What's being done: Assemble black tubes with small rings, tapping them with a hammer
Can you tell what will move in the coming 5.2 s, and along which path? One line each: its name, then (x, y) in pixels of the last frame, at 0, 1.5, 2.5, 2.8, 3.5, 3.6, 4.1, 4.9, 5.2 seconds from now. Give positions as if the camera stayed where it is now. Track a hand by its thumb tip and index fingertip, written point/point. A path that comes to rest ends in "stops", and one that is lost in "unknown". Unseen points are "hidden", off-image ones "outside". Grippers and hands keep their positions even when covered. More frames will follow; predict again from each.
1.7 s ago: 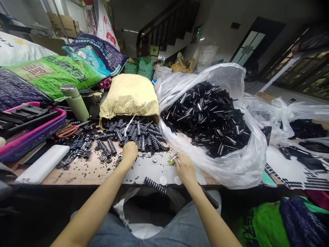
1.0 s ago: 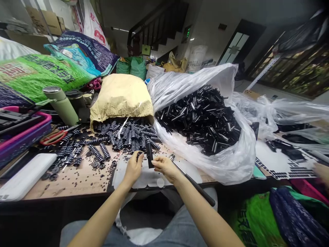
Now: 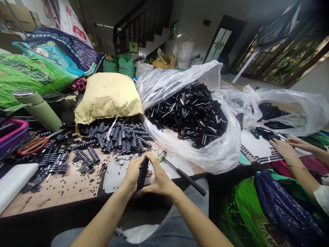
small hammer with yellow-green tip: (182, 174) (168, 170) (186, 173) stops
black roller with silver rings: hidden hidden hidden hidden hidden (130, 146) (135, 162) (141, 176) (142, 178)
glossy black tube shell: hidden hidden hidden (172, 142) (155, 168) (155, 170) (160, 169) (145, 174) (145, 176)
left hand: (145, 156)/(149, 158) (158, 183)/(155, 166) (155, 202)/(161, 189) (151, 168)/(153, 167) (139, 147)/(135, 146) (137, 145)/(135, 145) (138, 163)/(137, 162) (146, 158)/(149, 164) (147, 159)/(151, 165)
right hand: (141, 193)/(146, 155) (165, 170)/(163, 179) (193, 138)/(190, 139) (173, 143)/(171, 146) (150, 180)/(157, 159) (151, 180)/(157, 159) (157, 183)/(161, 156) (139, 199)/(147, 157) (141, 193)/(148, 159)

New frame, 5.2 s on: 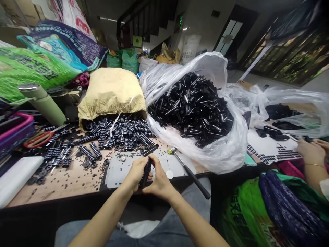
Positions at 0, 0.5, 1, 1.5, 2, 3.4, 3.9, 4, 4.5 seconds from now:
small hammer with yellow-green tip: (189, 172) (187, 168) (172, 172) (173, 169) (184, 167) (188, 171) stops
black roller with silver rings: (144, 174) (146, 165) (145, 165) (143, 167) hidden hidden hidden hidden hidden
glossy black tube shell: (147, 172) (147, 163) (146, 164) (144, 166) hidden hidden hidden hidden hidden
glossy black tube shell: (151, 150) (151, 150) (151, 150) (151, 150) hidden (114, 159) (114, 161) stops
left hand: (150, 156)/(153, 161) (142, 168)/(150, 162) (149, 169)/(151, 160) (149, 170)/(154, 163) (146, 152)/(146, 154) (111, 165)/(111, 163) stops
right hand: (143, 189)/(151, 155) (183, 165)/(186, 163) (171, 172)/(171, 178) (172, 168)/(171, 175) (175, 165)/(175, 161) unknown

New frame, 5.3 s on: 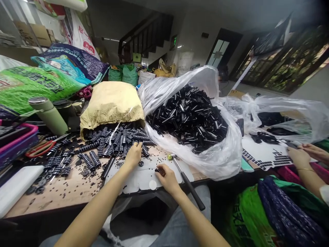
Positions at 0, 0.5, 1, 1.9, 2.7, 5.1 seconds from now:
glossy black tube shell: (108, 168) (108, 168) (108, 168) (108, 168) (108, 168) (138, 176)
black roller with silver rings: (161, 172) (154, 166) (151, 171) (142, 163) (137, 168) (131, 173)
small round end ring: (141, 163) (148, 166) (153, 169) (137, 164) hidden hidden
left hand: (140, 148)/(143, 144) (149, 170)/(148, 160) (152, 172)/(153, 166) (137, 168)/(138, 162) (140, 166)/(142, 158) (143, 175)/(137, 174)
right hand: (158, 172)/(156, 168) (151, 164)/(151, 162) (154, 167)/(156, 165) (141, 164)/(139, 161) (145, 167)/(136, 162) unknown

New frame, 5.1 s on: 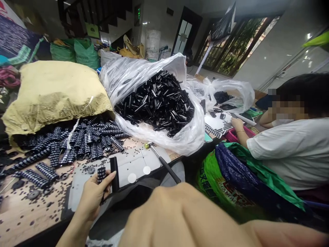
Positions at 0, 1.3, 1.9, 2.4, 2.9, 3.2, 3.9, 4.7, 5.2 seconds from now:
small hammer with yellow-green tip: (164, 163) (164, 163) (164, 163) (164, 163) (164, 163) (160, 159) (149, 175) (144, 165) (153, 162)
glossy black tube shell: (115, 174) (109, 170) (112, 176) (118, 174) (125, 166) (124, 165) (127, 166) (122, 169) hidden
black roller with silver rings: (102, 176) (96, 176) (105, 177) (113, 176) (123, 168) (122, 167) (125, 168) (120, 171) hidden
left hand: (117, 174)/(111, 174) (111, 171)/(105, 174) (106, 160)/(109, 161) (117, 159)/(120, 163) (119, 174)/(127, 163) (119, 169)/(121, 159) (118, 175)/(126, 163) (126, 174)/(132, 165) (91, 153)/(94, 152)

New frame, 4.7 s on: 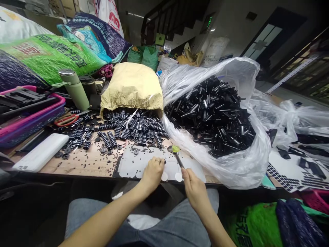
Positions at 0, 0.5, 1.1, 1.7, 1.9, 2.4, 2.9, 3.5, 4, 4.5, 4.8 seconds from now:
small hammer with yellow-green tip: (184, 172) (192, 173) (198, 177) (198, 177) (198, 177) (198, 177) (198, 177) (192, 172) (179, 177) (191, 170) (190, 173)
black roller with silver rings: hidden (138, 135) (149, 156) (150, 154) (154, 155) (154, 164) (152, 169) (155, 162) (152, 165) (161, 182) hidden
glossy black tube shell: hidden hidden hidden (159, 154) (160, 157) (161, 167) (156, 167) (156, 160) (151, 164) (162, 180) hidden
left hand: (160, 170)/(166, 164) (139, 138)/(140, 138) (154, 156)/(155, 155) (160, 155)/(155, 157) (162, 156)/(158, 156) (160, 151)/(161, 154) (160, 153)/(162, 159) (151, 164)/(158, 159) (167, 177)/(165, 160) (159, 155)/(160, 148) (146, 133)/(145, 125)
right hand: (183, 171)/(183, 180) (179, 158)/(181, 158) (181, 114)/(179, 111) (157, 157)/(164, 143) (156, 170)/(163, 145) (152, 189)/(165, 151) (150, 183)/(160, 152) (189, 171)/(189, 176) (173, 174)/(170, 180) (187, 167)/(190, 174) (178, 159)/(179, 158)

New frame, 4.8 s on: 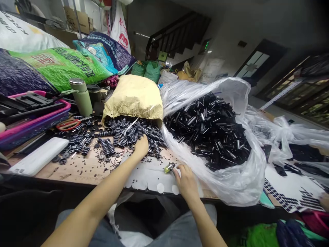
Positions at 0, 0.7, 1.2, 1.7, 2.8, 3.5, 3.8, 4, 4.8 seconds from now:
small hammer with yellow-green tip: (186, 184) (195, 195) (195, 195) (195, 195) (174, 184) (164, 173) (157, 174) (173, 177) (188, 187)
black roller with silver rings: (143, 139) (142, 153) (151, 162) (148, 177) (149, 171) (145, 166) (144, 165) (147, 177) hidden
glossy black tube shell: hidden (182, 143) (157, 170) (153, 176) (151, 169) (144, 164) (143, 163) (146, 176) hidden
left hand: (145, 141)/(144, 134) (150, 153)/(147, 148) (160, 163)/(157, 162) (155, 160)/(157, 165) (147, 175)/(154, 168) (161, 181)/(162, 166) (157, 172)/(163, 165) (160, 175)/(164, 170) (136, 162)/(138, 154)
right hand: (175, 169)/(176, 169) (181, 142)/(176, 145) (154, 185)/(160, 154) (145, 199)/(159, 159) (171, 181)/(171, 189) (161, 170)/(157, 174) (154, 169)/(156, 172) (173, 174)/(173, 182) (176, 141)/(175, 139)

